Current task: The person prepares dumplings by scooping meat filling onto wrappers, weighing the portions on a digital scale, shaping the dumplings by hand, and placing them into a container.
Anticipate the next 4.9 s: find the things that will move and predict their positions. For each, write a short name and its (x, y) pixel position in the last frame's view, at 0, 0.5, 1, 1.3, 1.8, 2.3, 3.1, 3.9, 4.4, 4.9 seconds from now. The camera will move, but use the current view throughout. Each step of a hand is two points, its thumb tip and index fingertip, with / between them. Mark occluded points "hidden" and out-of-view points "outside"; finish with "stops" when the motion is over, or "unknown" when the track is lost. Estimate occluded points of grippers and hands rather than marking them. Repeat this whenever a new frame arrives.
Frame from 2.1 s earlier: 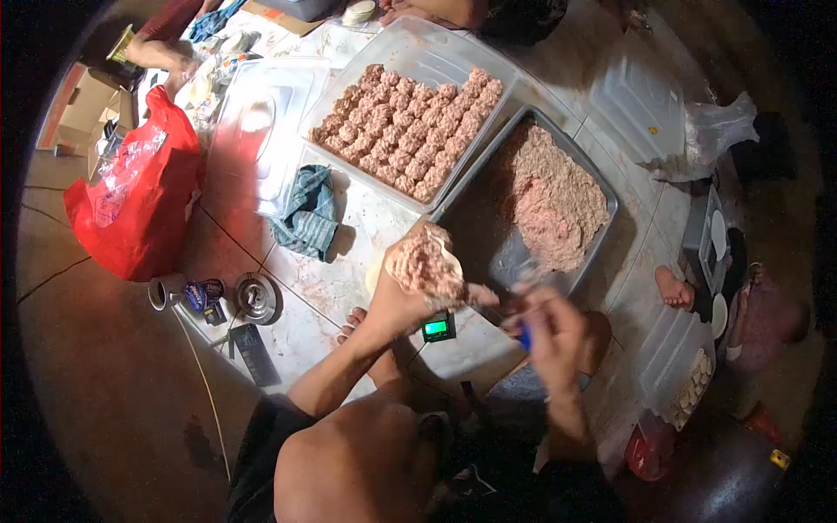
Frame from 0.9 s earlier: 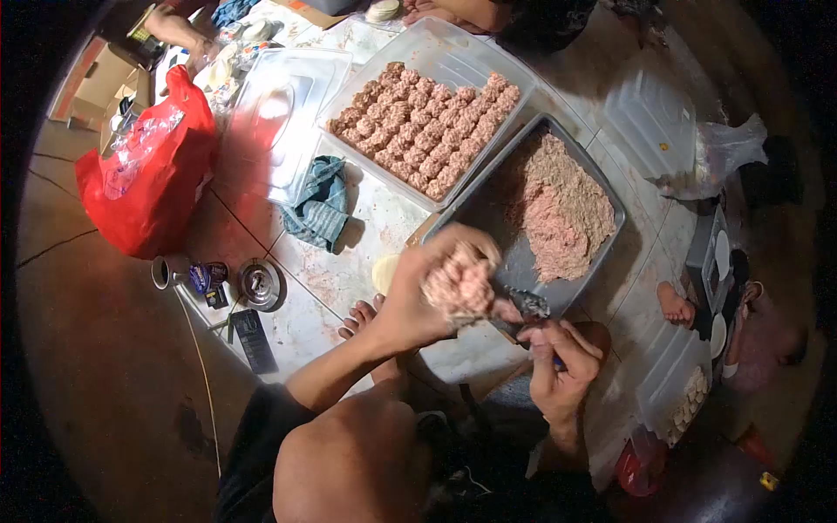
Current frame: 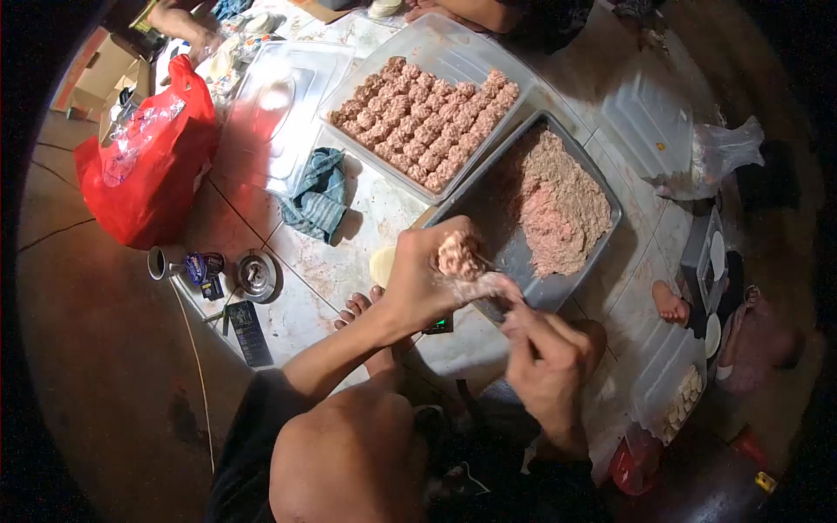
metal fork with blue handle: (507, 311) (550, 292) (514, 278) (578, 239) (531, 285) (573, 279) (501, 294) (534, 266) (547, 250) (523, 255)
open-topped meat dumpling: (459, 256) (453, 243) (486, 251) (489, 251) (483, 265) (475, 256) (466, 259) (418, 309) (441, 299) hidden
left hand: (509, 286)/(471, 260) (481, 257)/(460, 238) (486, 247)/(483, 230) (493, 272)/(493, 239) (492, 292)/(490, 263) (495, 290)/(482, 251) (495, 233)/(478, 225) (471, 281)/(443, 294) (465, 322)/(455, 305) (415, 316)/(434, 285)
right hand: (518, 319)/(516, 303) (557, 303)/(555, 301) (526, 286)/(529, 289) (584, 245)/(584, 236) (539, 299)/(541, 294) (578, 292)/(580, 288) (533, 306)/(536, 304) (540, 286)/(541, 258) (530, 264)/(550, 246) (517, 274)/(530, 246)

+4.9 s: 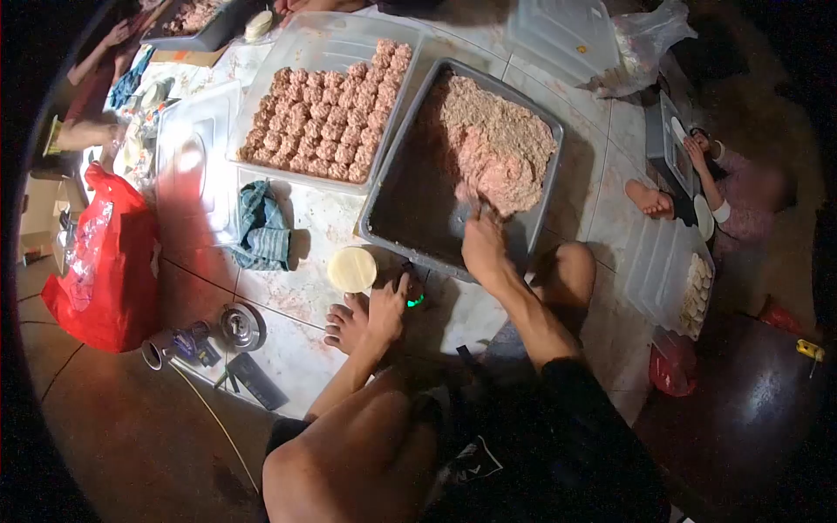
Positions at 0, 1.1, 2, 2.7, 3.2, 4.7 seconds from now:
metal fork with blue handle: (475, 207) (472, 198) (420, 243) (409, 256) (438, 206) (487, 277)
open-topped meat dumpling: hidden (342, 273) (381, 232) (387, 236) (415, 247) (407, 251)
left hand: (395, 305)/(401, 268) (334, 272)/(333, 262) (319, 213)/(392, 206) (311, 222)/(395, 210) (377, 212)/(404, 196) (437, 249)/(422, 224)
right hand: (476, 228)/(479, 195) (475, 220)/(475, 188) (447, 265)/(436, 242) (431, 269)/(422, 257) (433, 229)/(442, 225) (486, 266)/(477, 259)

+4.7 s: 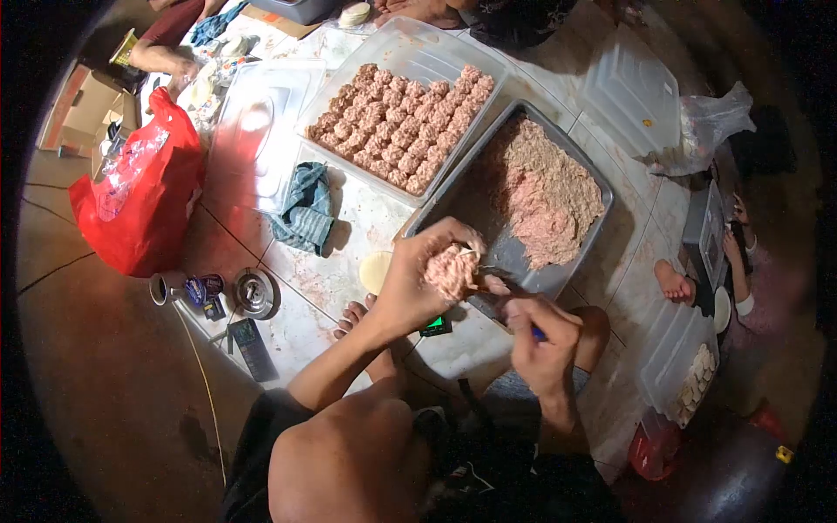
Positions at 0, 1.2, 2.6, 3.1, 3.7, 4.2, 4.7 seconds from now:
metal fork with blue handle: (518, 315) (488, 292) (491, 295) (544, 249) (492, 258) stops
open-topped meat dumpling: (432, 308) (432, 308) (432, 308) (432, 308) (426, 302) (466, 117) (442, 86)
open-topped meat dumpling: (451, 271) (449, 259) (456, 266) (434, 223) (359, 255) (329, 240) (364, 184)
left hand: (479, 277)/(473, 250) (460, 277)/(446, 250) (455, 282)/(462, 234) (466, 250)/(441, 232) (410, 257)/(390, 249) (369, 219)/(348, 240) (400, 177)/(378, 179)
right hand: (516, 305)/(511, 297) (497, 305)/(501, 302) (505, 306)/(505, 300) (537, 259)/(536, 258) (427, 328)/(416, 306) (458, 115)/(454, 101) (416, 62)/(444, 74)

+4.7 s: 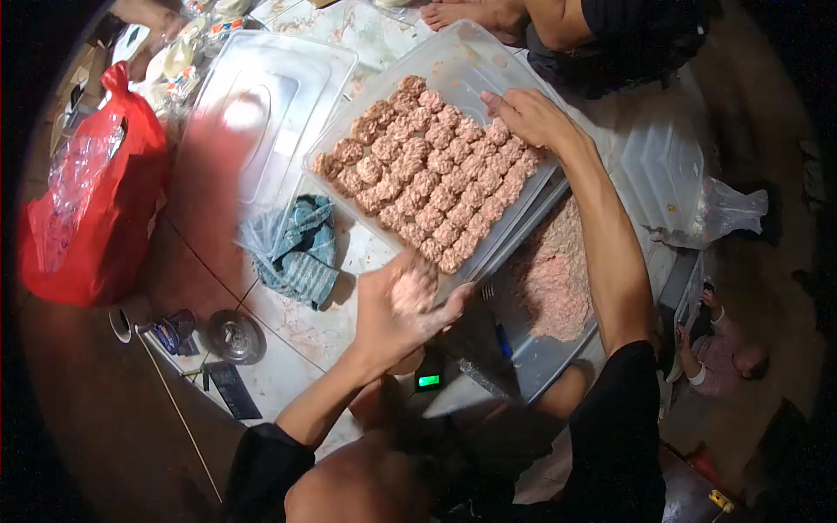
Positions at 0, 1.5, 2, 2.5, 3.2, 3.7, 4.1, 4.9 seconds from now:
metal fork with blue handle: (498, 324) (498, 324) (552, 356) (577, 353) (580, 360) (541, 344) (564, 379) (543, 360)
open-topped meat dumpling: hidden (402, 346) (352, 373) (434, 386) (497, 340) (504, 337) (503, 330) (486, 333)
left hand: (461, 293)/(431, 287) (409, 371)/(412, 359) (322, 363)/(347, 342) (427, 367)/(432, 347) (502, 327)/(506, 306) (507, 325)/(509, 302) (503, 319)/(505, 300) (481, 316)/(491, 301)
right hand: (484, 99)/(505, 118) (575, 158)/(584, 152) (555, 373)/(560, 364) (580, 373)/(580, 364) (583, 374)/(582, 370) (545, 360)/(546, 357) (567, 391)/(568, 393) (550, 370)/(552, 372)

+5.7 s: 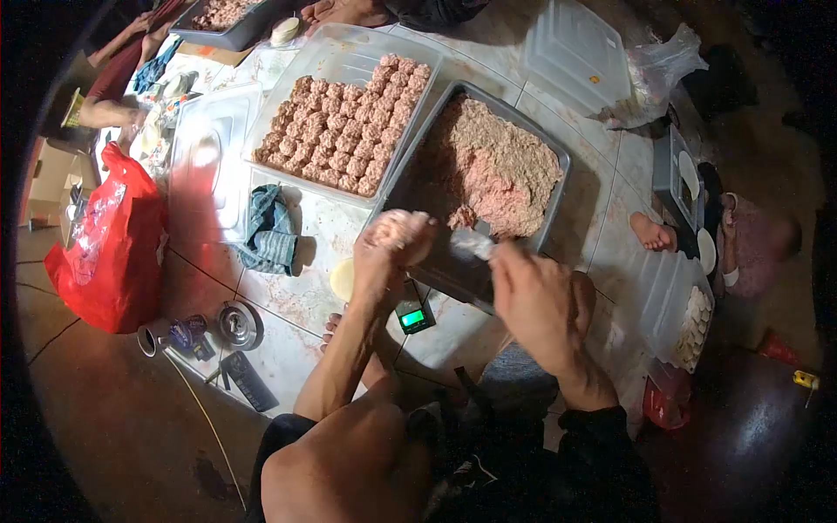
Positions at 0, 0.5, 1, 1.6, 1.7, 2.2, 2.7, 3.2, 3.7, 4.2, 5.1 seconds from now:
metal fork with blue handle: (484, 247) (440, 258) (460, 240) (526, 197) (505, 202) (451, 261) (473, 217) (497, 219) (488, 272) (490, 268) (495, 260)
open-topped meat dumpling: (396, 231) (400, 235) (406, 252) (395, 237) (409, 237) (421, 244) (424, 235) (429, 240) (449, 271) (422, 225) (426, 247)
left hand: (410, 217)/(418, 218) (345, 210)/(413, 208) (365, 209)/(428, 230) (367, 205)/(410, 214) (379, 201)/(421, 214) (363, 215)/(421, 216) (373, 208)/(424, 203) (459, 257)/(449, 233) (464, 289)/(450, 235) (486, 268)/(432, 197) (468, 270)/(431, 256)
right hand: (502, 263)/(508, 264) (454, 266)/(457, 261) (476, 251)/(480, 246) (528, 204)/(526, 200) (518, 211)/(516, 207) (469, 270)/(476, 270) (457, 227)/(471, 212) (496, 224)/(493, 219) (488, 269)/(477, 257) (512, 280)/(507, 261) (504, 284)/(498, 275)

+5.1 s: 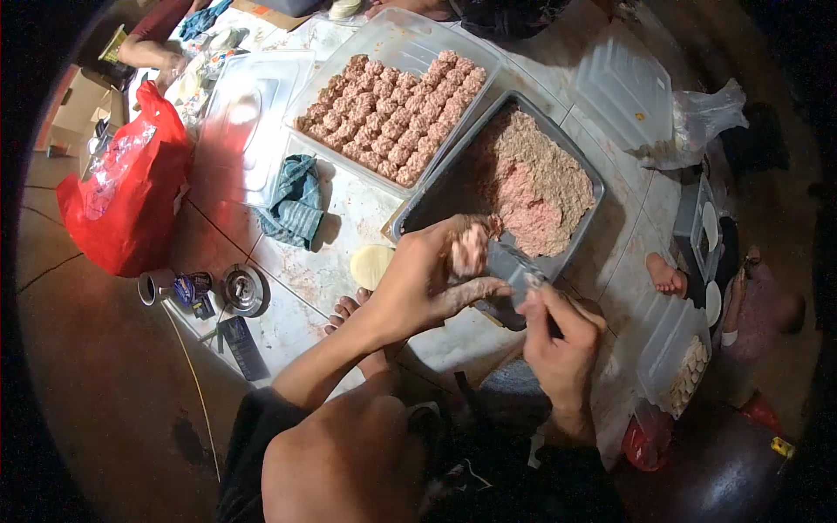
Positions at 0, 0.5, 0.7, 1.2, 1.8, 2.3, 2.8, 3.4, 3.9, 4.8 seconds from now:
metal fork with blue handle: (530, 275) (500, 287) (505, 279) (568, 225) (513, 288) (491, 290) (530, 282) (562, 248) (528, 269) (493, 218)
open-topped meat dumpling: (468, 250) (453, 248) (455, 256) (466, 247) (479, 262) (471, 262) (435, 222) (384, 227) (395, 298) (427, 299)
left hand: (506, 280)/(471, 259) (474, 263)/(457, 242) (464, 264)/(451, 244) (504, 275)/(489, 256) (482, 282)/(476, 256) (476, 279)/(472, 251) (482, 224)/(458, 209) (440, 227)/(409, 207) (433, 296)/(416, 296) (385, 282)/(383, 261)
right hand: (533, 300)/(530, 290) (512, 301)/(517, 301) (510, 292)/(517, 298) (574, 227)/(576, 225) (528, 299)/(535, 297) (502, 306)/(509, 303) (539, 294)/(545, 291) (574, 253)/(574, 252) (537, 276)/(538, 276) (500, 231)/(498, 234)

